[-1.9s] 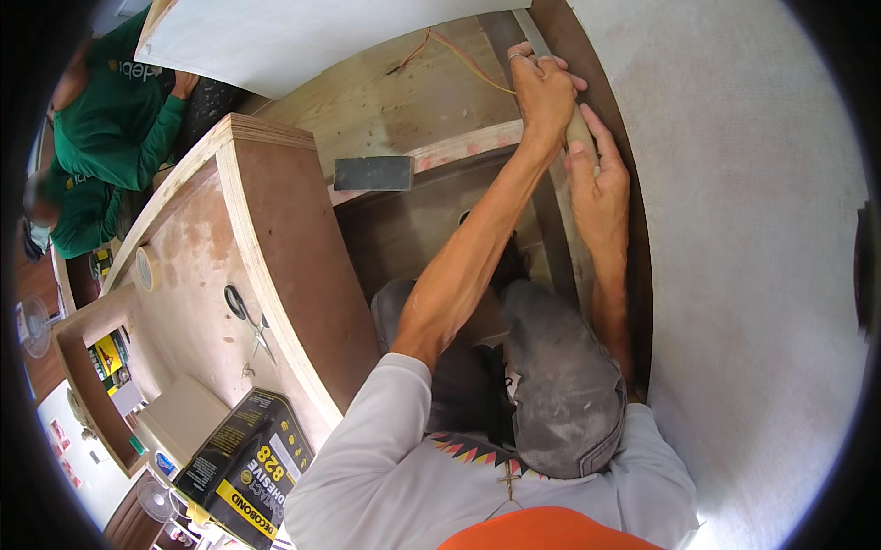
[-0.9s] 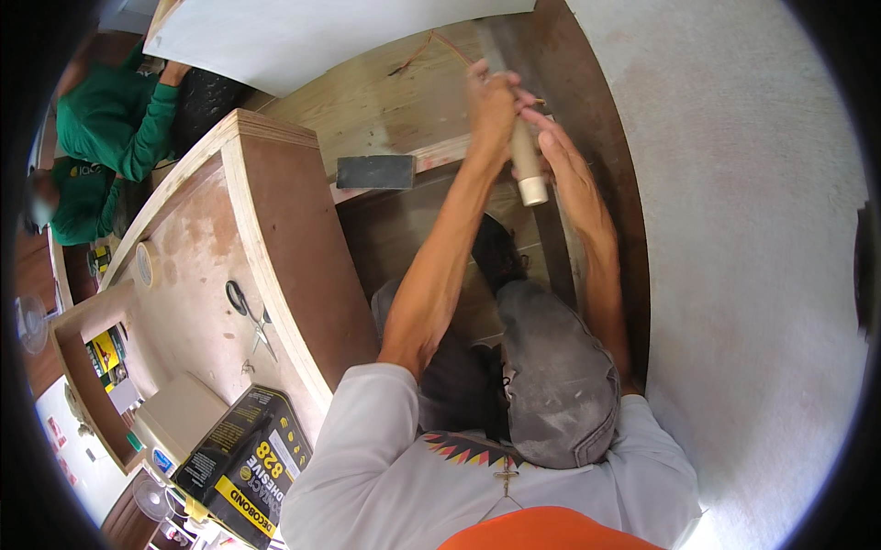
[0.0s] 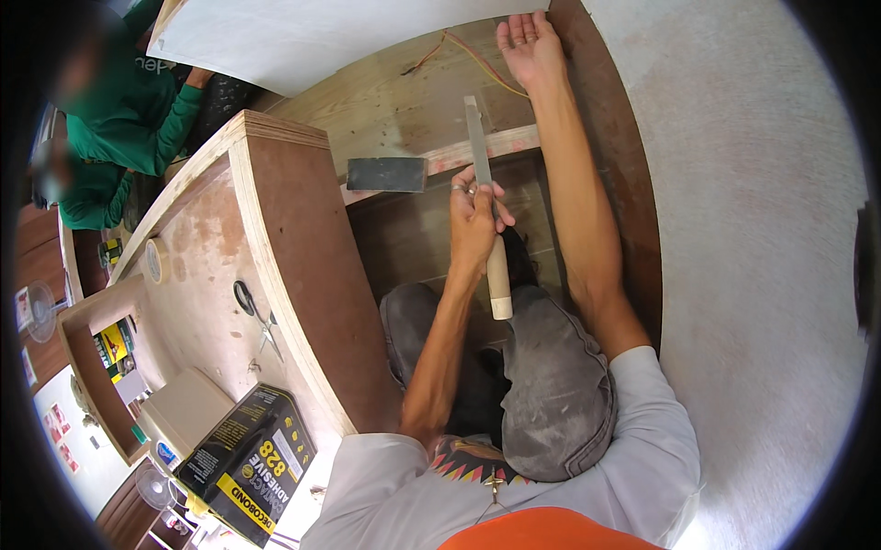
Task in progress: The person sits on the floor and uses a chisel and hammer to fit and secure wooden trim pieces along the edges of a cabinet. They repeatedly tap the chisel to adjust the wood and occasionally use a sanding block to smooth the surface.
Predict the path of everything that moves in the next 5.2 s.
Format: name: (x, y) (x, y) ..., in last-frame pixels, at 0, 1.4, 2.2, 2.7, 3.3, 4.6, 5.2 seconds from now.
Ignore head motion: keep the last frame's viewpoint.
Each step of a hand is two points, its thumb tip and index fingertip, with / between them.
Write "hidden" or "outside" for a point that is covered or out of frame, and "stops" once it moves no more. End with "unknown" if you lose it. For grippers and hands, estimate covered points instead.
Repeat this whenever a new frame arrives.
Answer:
flat metal file with wooden handle: (487, 209) (424, 177) (327, 36) (522, 140) (555, 93) (512, 75) (466, 137)
left hand: (489, 182)/(481, 170) (421, 165)/(403, 132) outside (523, 116)/(513, 100) (546, 76)/(562, 80) (503, 42)/(506, 45) (452, 119)/(462, 120)
right hand: (539, 16)/(528, 10) (519, 13)/(516, 15) (522, 14)/(514, 18) (542, 152)/(525, 138) (555, 87)/(553, 72) (513, 51)/(515, 36) (514, 19)/(505, 17)

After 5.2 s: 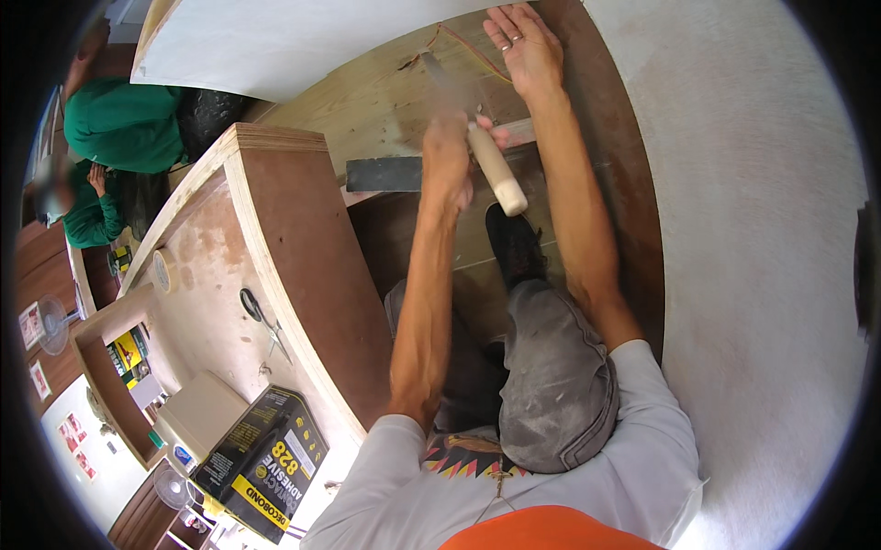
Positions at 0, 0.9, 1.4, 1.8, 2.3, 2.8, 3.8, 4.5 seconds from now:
flat metal file with wooden handle: (472, 132) (427, 191) (415, 180) (379, 121) (352, 131) (343, 131) (341, 138) (354, 132)
left hand: (457, 114)/(468, 115) (421, 195)/(433, 183) (254, 193)/(235, 174) (251, 164)/(236, 153) (256, 164)/(242, 154) (363, 198)/(336, 187) (363, 176)/(344, 169) (340, 370)/(320, 360)
right hand: (518, 9)/(509, 7) (441, 118)/(420, 119) (394, 166)/(381, 168) (363, 95)/(365, 87) (334, 105)/(337, 83) (338, 99)/(336, 100) (322, 105)/(331, 117) (337, 108)/(343, 117)

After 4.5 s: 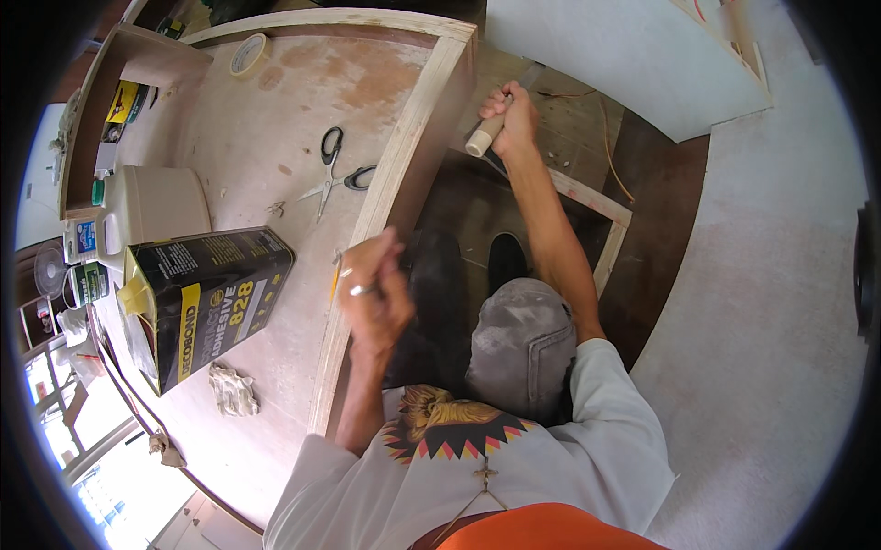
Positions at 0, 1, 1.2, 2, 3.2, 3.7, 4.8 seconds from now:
flat metal file with wooden handle: (504, 107) (560, 169) (561, 176) (516, 246) hidden hidden (545, 147)
left hand: (383, 257)/(389, 235) (330, 422)/(319, 415) (324, 427)/(313, 422) (315, 435)/(314, 432) (306, 439)/(307, 432) (301, 441)/(297, 433) (445, 103)/(447, 90)
right hand: (507, 82)/(505, 91) (560, 190)/(559, 175) (569, 207)/(567, 194) (359, 238)/(365, 222) (354, 234)/(349, 228) (494, 157)/(491, 158) (547, 130)/(541, 126)

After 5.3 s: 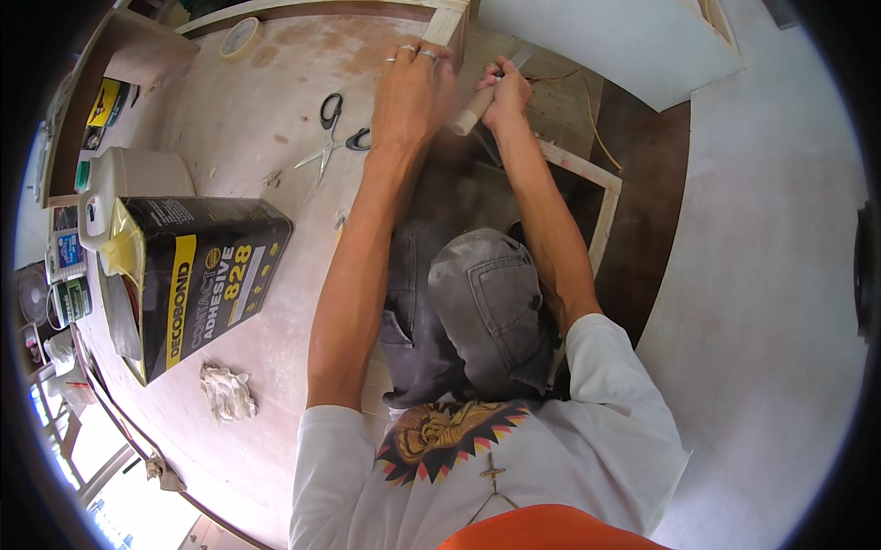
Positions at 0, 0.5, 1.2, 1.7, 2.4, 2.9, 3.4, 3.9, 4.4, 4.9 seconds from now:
flat metal file with wooden handle: (491, 88) (478, 74) (479, 79) (482, 70) (499, 80) (491, 77) (478, 75) (483, 65) (473, 65) (486, 57)
left hand: (444, 67)/(445, 53) (444, 65)/(448, 51) (443, 70)/(448, 54) (441, 69)/(446, 52) (445, 68)/(452, 48) (439, 70)/(446, 51) (432, 69)/(442, 48) (486, 85)/(484, 64) (479, 85)/(474, 65) (484, 81)/(483, 62)
right hand: (505, 63)/(497, 62) (487, 47)/(486, 49) (482, 53)/(483, 57) (486, 51)/(480, 54) (500, 57)/(492, 66) (495, 66)/(480, 72) (485, 52)/(475, 57) (482, 44)/(472, 52) (484, 43)/(472, 50) (490, 39)/(477, 47)

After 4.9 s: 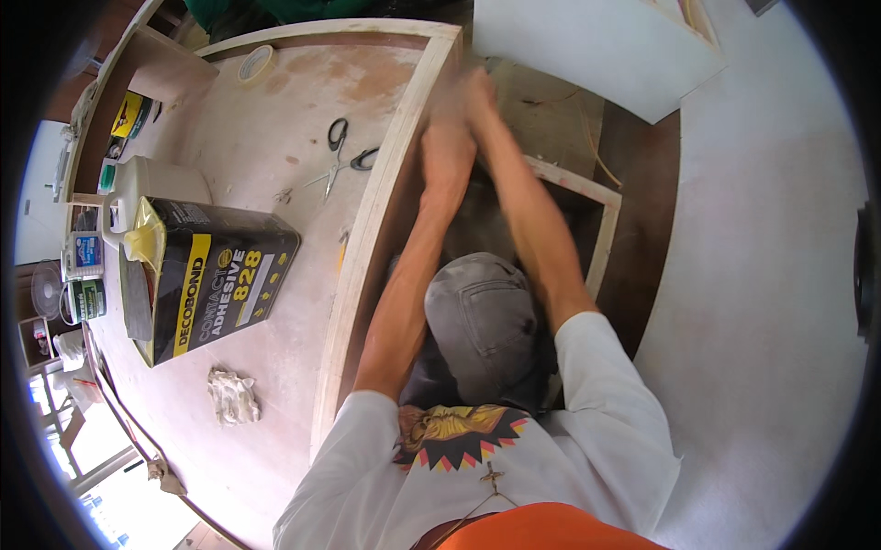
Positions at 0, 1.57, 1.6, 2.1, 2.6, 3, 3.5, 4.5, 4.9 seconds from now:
flat metal file with wooden handle: (465, 85) (458, 88) (457, 91) (454, 96) (484, 125) (469, 126) stops
left hand: (459, 109)/(458, 91) (454, 119)/(449, 102) (458, 115)/(453, 99) (457, 124)/(452, 110) (484, 148)/(460, 130) (474, 128)/(468, 123) stops
right hand: (469, 68)/(458, 77) (456, 69)/(448, 77) (460, 66)/(452, 75) (457, 73)/(452, 80) (478, 117)/(472, 128) (508, 60)/(505, 57) (514, 67)/(509, 67) (504, 65)/(506, 65) (511, 76)/(509, 72)

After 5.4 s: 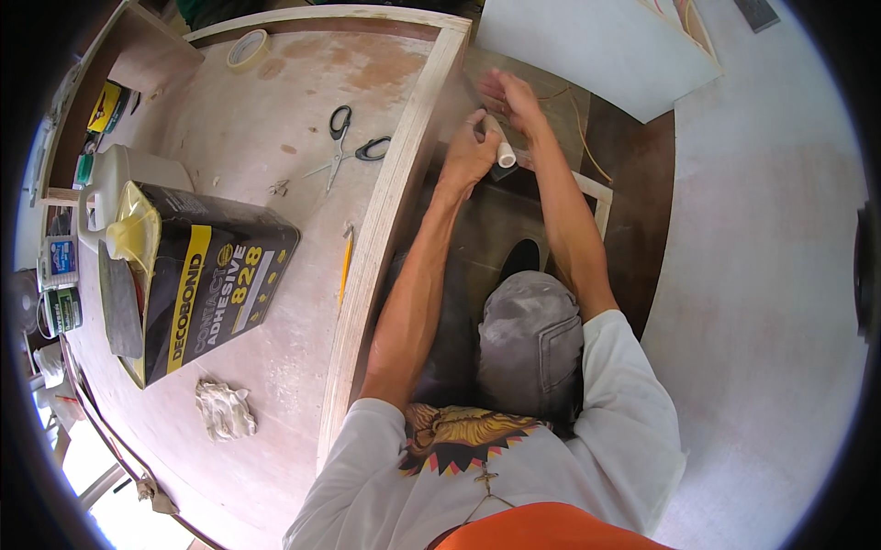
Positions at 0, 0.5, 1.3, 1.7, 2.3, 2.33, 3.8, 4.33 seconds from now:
flat metal file with wooden handle: (487, 118) (501, 118) (487, 88) (485, 88) (498, 78) (496, 76) (516, 128) (496, 145)
left hand: (499, 130)/(483, 117) (509, 139)/(490, 117) (441, 115)/(467, 86) (429, 110)/(451, 81) (447, 103)/(465, 77) (448, 103)/(465, 77) (509, 139)/(493, 121) (497, 181)/(483, 152)
right hand: (493, 70)/(488, 69) (507, 104)/(501, 101) (486, 70)/(485, 73) (483, 68)/(483, 68) (504, 64)/(506, 66) (503, 63)/(505, 65) (517, 115)/(511, 107) (561, 82)/(559, 79)

